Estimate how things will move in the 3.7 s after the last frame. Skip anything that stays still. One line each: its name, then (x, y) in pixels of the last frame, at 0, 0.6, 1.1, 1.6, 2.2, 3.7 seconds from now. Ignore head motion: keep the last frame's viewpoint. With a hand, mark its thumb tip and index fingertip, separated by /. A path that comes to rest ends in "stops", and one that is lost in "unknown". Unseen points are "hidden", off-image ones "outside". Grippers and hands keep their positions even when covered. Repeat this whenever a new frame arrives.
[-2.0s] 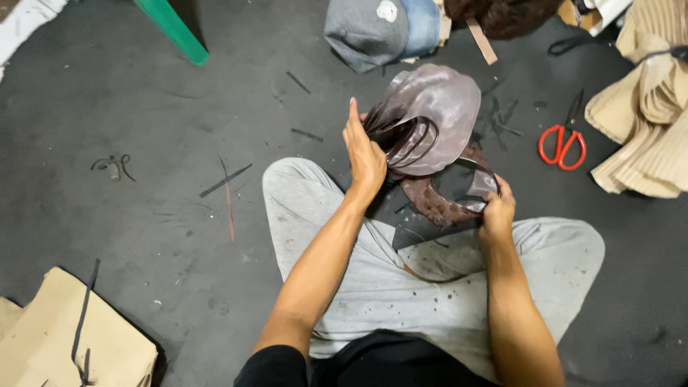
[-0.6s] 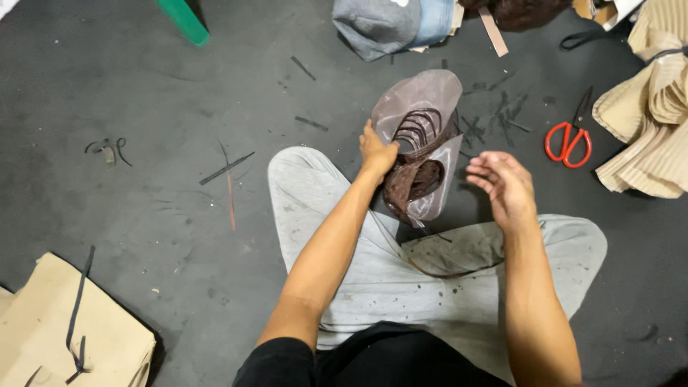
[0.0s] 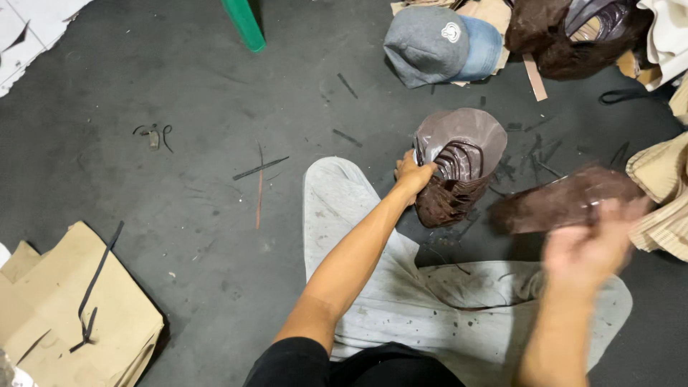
stack of brown shoe uppers with shiny lining: (457, 163) (454, 154) (460, 160) (455, 163) (552, 113) (577, 20)
left hand: (438, 166)/(411, 145) (427, 137)/(419, 149) (426, 133)/(430, 145) (446, 157)/(422, 157) (439, 152)/(433, 140) (434, 160)/(436, 150)
right hand: (606, 207)/(638, 188) (433, 166)/(431, 157) (416, 199)/(441, 191) (431, 220)/(428, 213) (511, 163)/(542, 163) (444, 247)/(442, 239)

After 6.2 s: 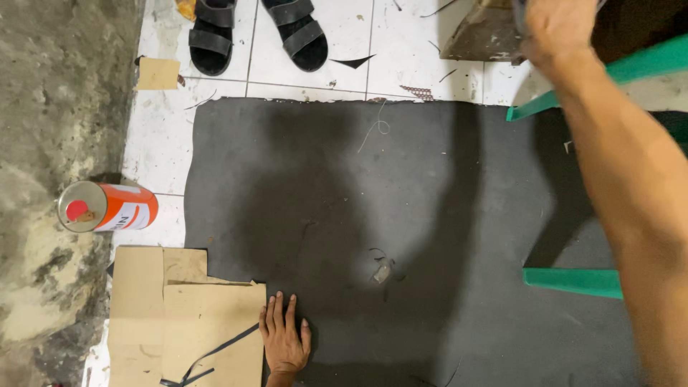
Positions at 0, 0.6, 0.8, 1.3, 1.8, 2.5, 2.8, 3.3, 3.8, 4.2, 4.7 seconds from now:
stack of brown patterned shoe uppers: hidden (515, 283) outside outside stops
left hand: (303, 319)/(291, 294) (305, 318)/(293, 296) (309, 331)/(298, 311) outside outside outside outside outside outside outside outside
right hand: (527, 36)/(539, 11) outside/(532, 375) outside outside outside outside outside outside outside outside outside

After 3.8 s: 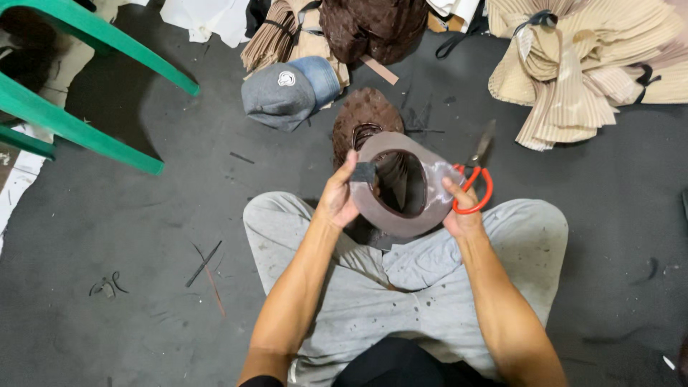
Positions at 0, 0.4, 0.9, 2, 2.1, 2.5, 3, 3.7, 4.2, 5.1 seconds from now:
red-handled scissors: (475, 169) (490, 171) (481, 171) (460, 182) (456, 183) (448, 184) (450, 186) (484, 192) (467, 185) (460, 181)
brown shoe upper with black strip: (403, 185) (414, 196) (403, 177) (371, 107) (376, 132) (381, 143) (377, 143) (378, 148) (389, 168) (406, 178)
left hand: (350, 155)/(371, 149) (369, 223)/(391, 196) (352, 144)/(372, 131) (386, 120)/(381, 104) (385, 138)/(382, 122) (392, 149)/(386, 130) (390, 147)/(381, 128) (373, 158)/(373, 132) (386, 165)/(393, 153) (407, 178)/(415, 167)
right hand: (448, 180)/(443, 170) (447, 187)/(463, 175) (442, 183)/(455, 169) (436, 200)/(466, 185) (432, 203)/(461, 184) (424, 205)/(456, 195) (430, 207)/(461, 190) (469, 227)/(501, 190) (462, 216)/(489, 175) (455, 214)/(487, 178)

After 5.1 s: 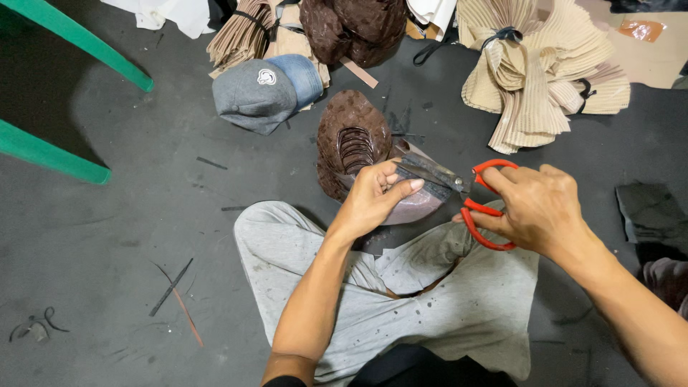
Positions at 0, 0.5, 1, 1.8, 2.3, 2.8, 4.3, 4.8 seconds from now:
red-handled scissors: (466, 187) (494, 178) (503, 168) (479, 170) (499, 182) (498, 179) (486, 186) (485, 188)
brown shoe upper with black strip: (415, 185) (416, 176) (442, 205) (422, 190) (392, 188) (396, 208) stops
left hand: (418, 185)/(423, 173) (421, 180)/(422, 160) (422, 193)/(413, 170) (428, 184)/(425, 157) (394, 164)/(390, 146) (396, 168)/(398, 158) (400, 172)/(402, 167) (398, 171)/(400, 168)
right hand: (462, 218)/(492, 184) (466, 193)/(493, 192) (495, 203)/(492, 182) (451, 179)/(467, 168) (490, 212)/(517, 183) (489, 208)/(518, 166) (486, 213)/(511, 179) (488, 212)/(510, 182)

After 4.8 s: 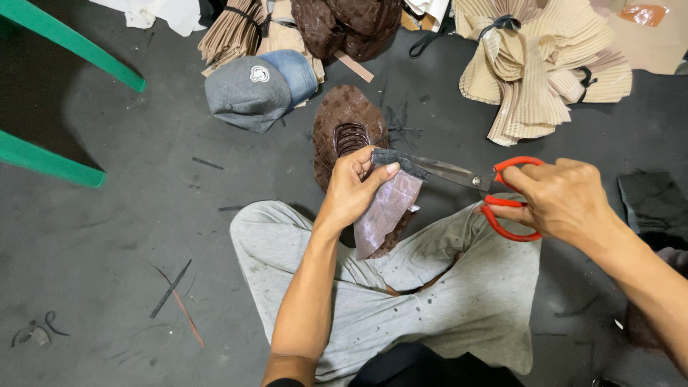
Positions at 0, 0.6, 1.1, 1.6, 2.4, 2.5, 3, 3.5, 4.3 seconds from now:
red-handled scissors: (484, 183) (479, 182) (472, 185) (479, 178) (508, 171) (507, 173) (473, 181) (467, 183) (462, 185)
brown shoe upper with black strip: (389, 204) (392, 209) (395, 215) (399, 209) (441, 157) (444, 117) (455, 76) (443, 80) (443, 80)
left hand: (395, 168)/(397, 164) (407, 176)/(408, 170) (416, 187)/(415, 184) (410, 182)/(416, 171) (421, 173)/(424, 162) (444, 155)/(444, 140) (450, 118)/(465, 101) (361, 148)/(355, 140) (362, 178)/(362, 169)
right hand: (488, 207)/(510, 175) (488, 207)/(509, 174) (485, 210)/(501, 177) (478, 203)/(507, 179) (473, 182)/(484, 179) (477, 178)/(487, 178) (455, 185)/(462, 185) (450, 189)/(456, 189) (446, 194)/(454, 191)

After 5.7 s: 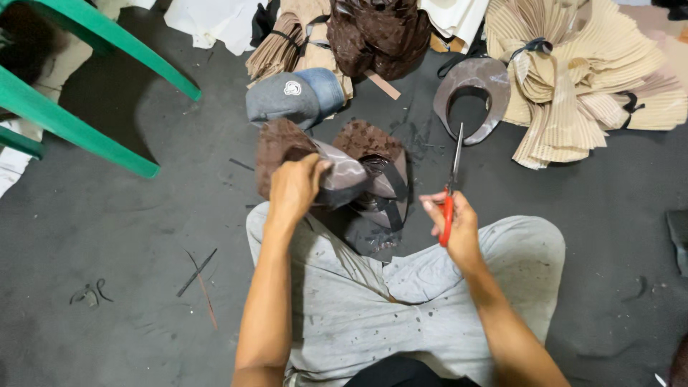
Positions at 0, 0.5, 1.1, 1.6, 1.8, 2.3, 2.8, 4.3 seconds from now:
red-handled scissors: (450, 193) (385, 193) (373, 171) (449, 225) (447, 225) (442, 225) (472, 232) (455, 226)
brown shoe upper with black strip: (312, 167) (292, 180) (277, 192) (342, 187) (351, 193) (359, 203) (364, 196) (399, 221)
brown shoe upper with black strip: hidden (350, 203) (343, 196) (282, 181) stops
left hand: (328, 161)/(318, 168) (264, 163)/(283, 157) (261, 195)/(266, 173) (353, 192)/(338, 175) (367, 198)/(350, 175) (375, 203)/(359, 179) (361, 206)/(358, 187) (393, 227)/(400, 211)
right hand: (428, 204)/(433, 201) (376, 200)/(383, 185) (361, 170)/(374, 172) (432, 253)/(455, 226) (432, 253)/(461, 220) (433, 254)/(465, 233) (451, 263)/(483, 245) (451, 262)/(482, 218)

